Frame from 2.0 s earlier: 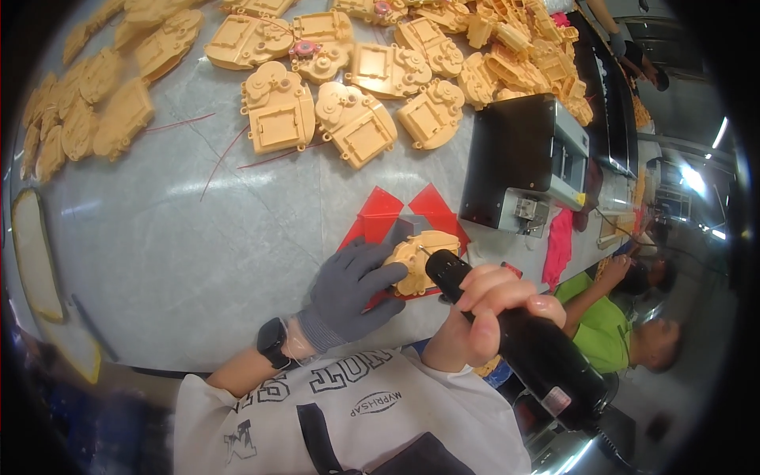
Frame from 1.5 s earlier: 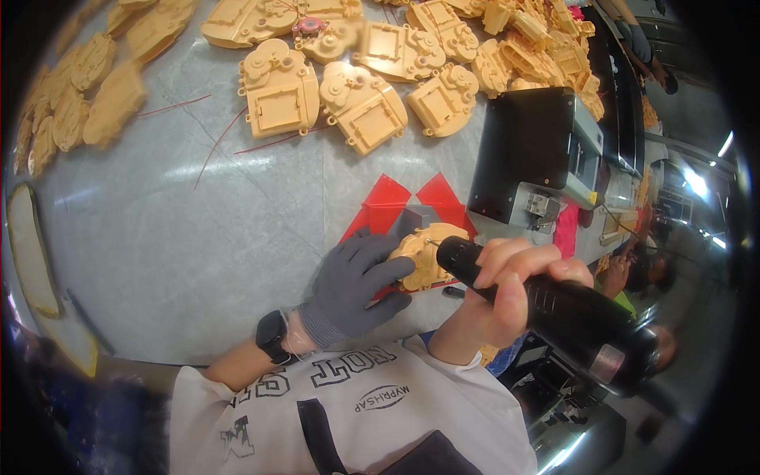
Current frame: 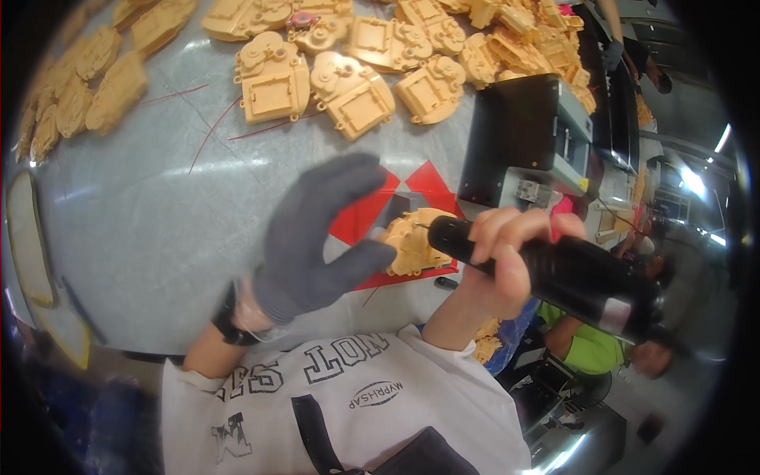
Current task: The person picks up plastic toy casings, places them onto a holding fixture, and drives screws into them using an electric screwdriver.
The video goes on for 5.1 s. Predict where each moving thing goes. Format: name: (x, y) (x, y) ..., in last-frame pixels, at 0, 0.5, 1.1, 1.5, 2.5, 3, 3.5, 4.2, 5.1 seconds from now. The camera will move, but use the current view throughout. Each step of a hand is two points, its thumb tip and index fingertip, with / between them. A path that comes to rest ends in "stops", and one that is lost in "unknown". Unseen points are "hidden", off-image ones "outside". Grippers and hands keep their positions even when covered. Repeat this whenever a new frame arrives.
black electric screwdriver: (552, 271) hidden hidden hidden (540, 439) (539, 415) (543, 437) (601, 355) (610, 322)
orange plastic toy casing: (417, 242) hidden hidden hidden (378, 298) (126, 356) hidden hidden hidden
orange plastic toy casing: (116, 91) (116, 91) (116, 91) (116, 91) (116, 91) (116, 91) (116, 91) (139, 113) (420, 243)
left hand: (392, 257)/(379, 173) (637, 311)/(623, 286) (625, 297)/(608, 265) (652, 309)/(638, 260) (341, 298)/(353, 285) (128, 373)/(121, 342) unknown
right hand: (507, 254)/(577, 214) (512, 269)/(564, 200) (491, 231)/(539, 188) (486, 225)/(542, 195) outside unknown

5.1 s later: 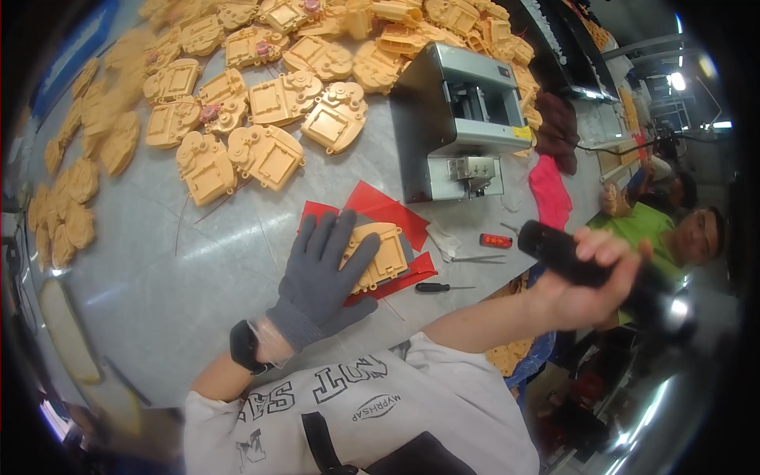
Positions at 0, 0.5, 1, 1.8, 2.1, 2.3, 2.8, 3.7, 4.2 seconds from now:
black electric screwdriver: (600, 273) (563, 181) (515, 311) (499, 301) (496, 300) (497, 302) (483, 310) (566, 214) (459, 355)
left hand: (365, 299)/(373, 237) (338, 291)/(323, 257) (344, 295)/(336, 257) unknown
right hand: (635, 271)/(645, 230) (548, 151)/(566, 139) (467, 320)/(516, 266) (449, 292)/(494, 247) (450, 297)/(489, 244) (448, 298)/(491, 249) (416, 292)/(463, 268) (545, 189)/(571, 172) (397, 353)/(440, 321)

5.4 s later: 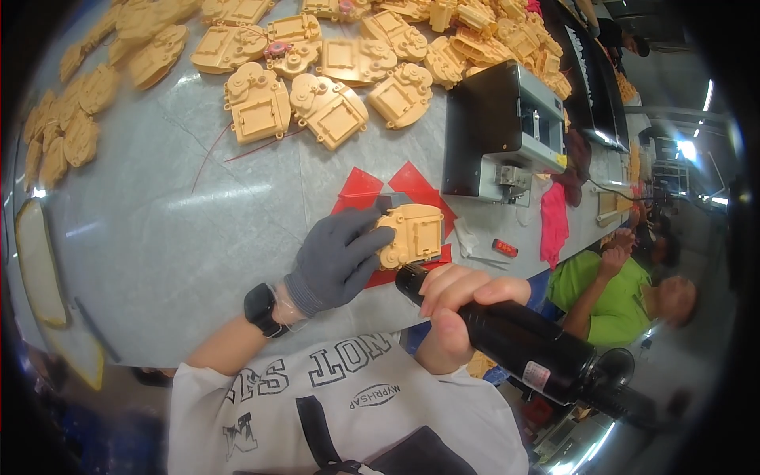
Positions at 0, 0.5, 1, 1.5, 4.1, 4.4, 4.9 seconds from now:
black electric screwdriver: (499, 330) (488, 323) (605, 237) (547, 290) hidden hidden (564, 264)
right hand: (433, 311)/(487, 292) (416, 309)/(464, 283) (600, 210)/(615, 206) (519, 275)/(568, 249) (555, 203)/(591, 167) (578, 195)/(605, 167) (558, 259)/(583, 219)

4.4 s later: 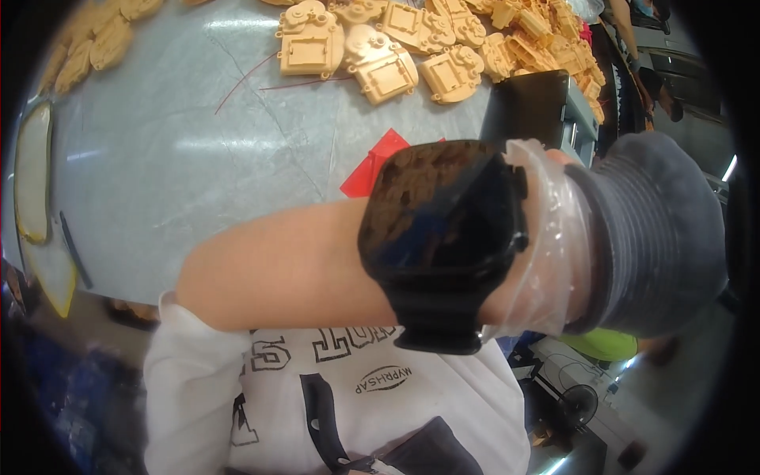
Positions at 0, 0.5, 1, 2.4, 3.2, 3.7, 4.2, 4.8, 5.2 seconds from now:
black electric screwdriver: hidden (582, 272) (585, 302) (534, 306) (547, 311) (541, 305) (538, 299) stops
orange plastic toy casing: hidden (437, 213) (313, 152) hidden hidden hidden hidden hidden hidden
orange plastic toy casing: (110, 43) (110, 43) (110, 43) (120, 54) (437, 219) (433, 223) (441, 220) (439, 210) (431, 213)
left hand: (617, 316)/(633, 254) (454, 191)/(452, 117) (304, 171)/(300, 137) (128, 66)/(112, 52) (404, 242)/(448, 212) (391, 243)/(439, 225) (397, 253)/(439, 234) (400, 245)/(427, 216) (392, 246)/(420, 222)
right hand: (602, 212)/(630, 194) (579, 266)/(607, 233) (568, 288)/(598, 265) (536, 293)/(550, 280) (549, 296)/(561, 284) (543, 291)/(555, 280) (540, 286)/(552, 274) (539, 288)/(551, 276) (534, 284)/(549, 273)

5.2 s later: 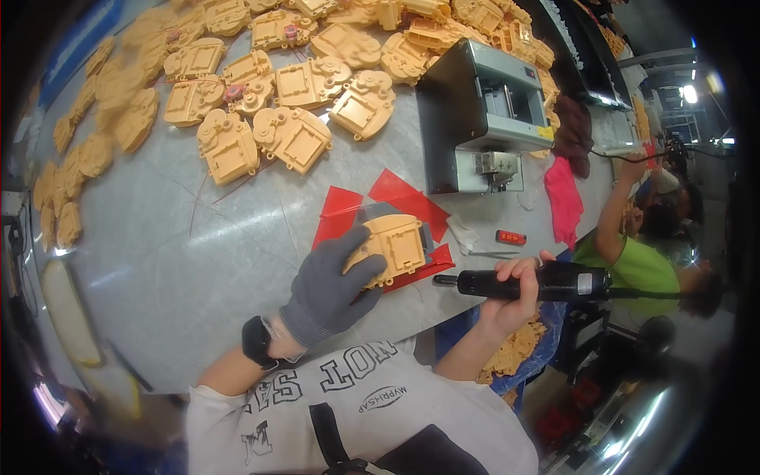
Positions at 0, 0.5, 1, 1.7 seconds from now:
black electric screwdriver: (537, 283) (539, 282) (562, 287) (585, 198)
left hand: (371, 287)/(380, 262) (376, 284)/(388, 247) (423, 312)/(438, 249) (335, 263)/(339, 249)
right hand: (528, 270)/(544, 250) (529, 270)/(547, 248) (559, 273)/(576, 250) (566, 178)/(589, 160)

